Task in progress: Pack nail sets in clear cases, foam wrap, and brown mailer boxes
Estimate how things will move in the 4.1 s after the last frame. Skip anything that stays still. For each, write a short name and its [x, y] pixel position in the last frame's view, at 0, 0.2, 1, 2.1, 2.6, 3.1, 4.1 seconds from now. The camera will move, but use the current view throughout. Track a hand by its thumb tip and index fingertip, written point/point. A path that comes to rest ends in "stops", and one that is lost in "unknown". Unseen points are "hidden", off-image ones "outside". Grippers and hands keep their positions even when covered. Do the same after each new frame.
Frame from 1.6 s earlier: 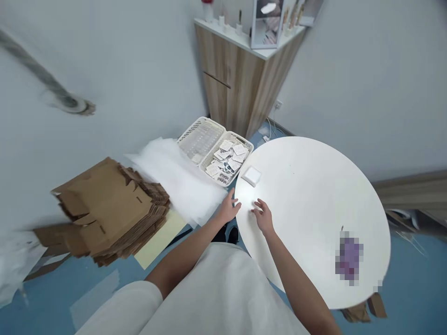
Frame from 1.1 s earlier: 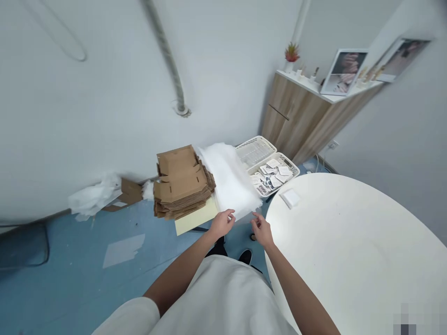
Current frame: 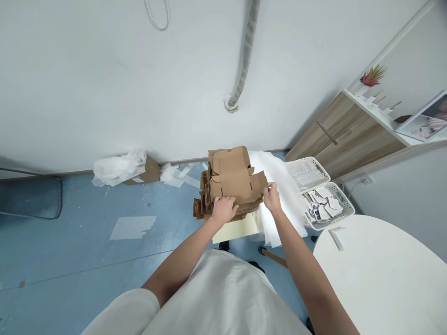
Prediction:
brown cardboard mailer box: [235, 179] [238, 178] [282, 210] outside outside outside [384, 334]
left hand: [237, 205]/[236, 202] [237, 202]/[239, 206] [252, 207]/[249, 190] [356, 312]/[360, 298] [351, 333]/[369, 319] [345, 313]/[343, 320] [344, 328]/[380, 322]
right hand: [266, 188]/[266, 186] [267, 187]/[269, 183] [310, 226]/[312, 217] outside outside outside outside

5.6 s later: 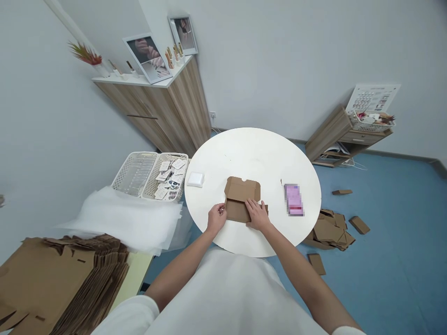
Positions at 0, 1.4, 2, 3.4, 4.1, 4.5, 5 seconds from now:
brown cardboard mailer box: [242, 201] [240, 202] [243, 203] [246, 203] [252, 199] stops
left hand: [223, 212]/[225, 205] [232, 222]/[226, 200] [231, 229]/[230, 200] [239, 229]/[231, 200] [241, 217]/[242, 207] [239, 221]/[234, 207] [212, 207]/[209, 201]

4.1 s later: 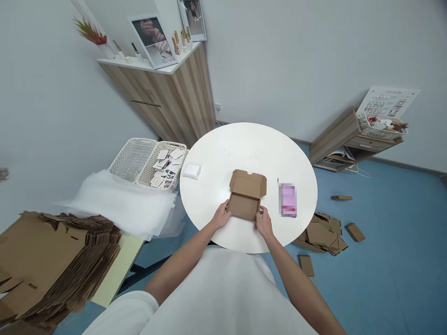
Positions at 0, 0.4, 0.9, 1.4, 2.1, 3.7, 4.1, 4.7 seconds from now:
brown cardboard mailer box: [246, 195] [246, 196] [246, 194] [246, 193] [246, 193] [246, 193] [246, 193] [247, 184]
white foam-wrapped nail case: [191, 170] [191, 170] [191, 170] [190, 170] [189, 173] [247, 208] [244, 200] [244, 200]
left hand: [232, 212]/[235, 202] [230, 216]/[226, 202] [204, 200]/[202, 194] [189, 177]/[185, 169] [190, 180]/[190, 178] [240, 215]/[241, 209] [227, 185]/[228, 189] [222, 173]/[232, 179]
right hand: [259, 213]/[259, 206] [260, 215]/[262, 208] [231, 209]/[232, 200] [199, 178]/[203, 177] [199, 180]/[203, 177] [251, 214]/[248, 208] [270, 193]/[267, 193] [273, 178]/[260, 178]

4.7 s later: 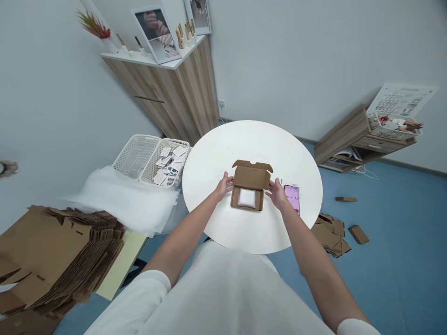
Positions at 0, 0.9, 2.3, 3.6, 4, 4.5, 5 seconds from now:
brown cardboard mailer box: [250, 184] [246, 200] [247, 202] [246, 203] [245, 208] [246, 206] [243, 211]
left hand: [225, 173]/[235, 179] [233, 198]/[233, 201] [232, 207]/[231, 195] [231, 197]/[230, 193] [230, 209]/[230, 201] [235, 214]/[231, 204] [232, 216]/[229, 208]
right hand: [278, 179]/[264, 179] [265, 203]/[262, 203] [265, 210]/[265, 200] [265, 203]/[264, 200] [263, 213]/[263, 206] [262, 219]/[262, 213] [258, 220]/[260, 212]

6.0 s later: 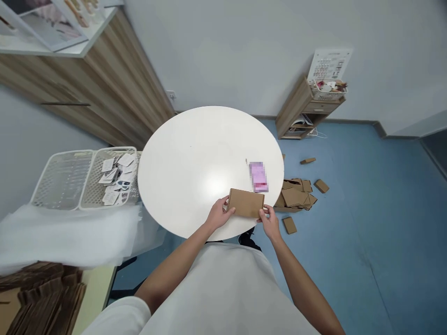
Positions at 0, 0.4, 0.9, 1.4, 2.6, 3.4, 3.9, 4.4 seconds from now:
brown cardboard mailer box: [246, 204] [283, 205] [304, 236] stops
white card of press-on nails: hidden hidden hidden hidden hidden [108, 177] [114, 177] [120, 188]
right hand: [262, 210]/[263, 206] [329, 215]/[326, 213] [328, 223]/[327, 220] [270, 210]/[268, 207] [118, 205]/[122, 203] [108, 180]/[116, 175] [117, 180]/[122, 176] [119, 187]/[127, 183]

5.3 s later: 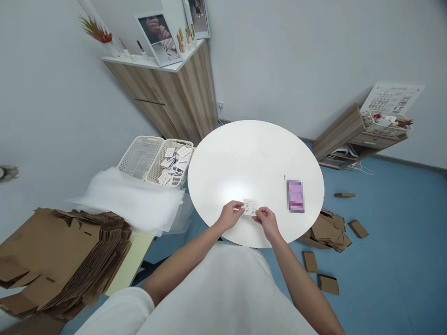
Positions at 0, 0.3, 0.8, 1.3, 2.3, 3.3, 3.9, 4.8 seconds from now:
white card of press-on nails: [250, 207] [250, 206] [243, 204] [243, 206] [199, 182] [193, 178] [193, 177] [189, 180]
left hand: [243, 209]/[244, 205] [249, 211]/[250, 206] [241, 202]/[245, 204] [240, 219]/[241, 196] [199, 193]/[201, 179] [196, 192]/[194, 181] [195, 190]/[194, 179] [166, 213]/[165, 207]
right hand: [257, 210]/[259, 212] [253, 212]/[254, 210] [249, 214]/[256, 200] [249, 217]/[252, 200] [208, 193]/[209, 180] [202, 191]/[207, 181] [203, 189]/[208, 179] [183, 198]/[184, 195]

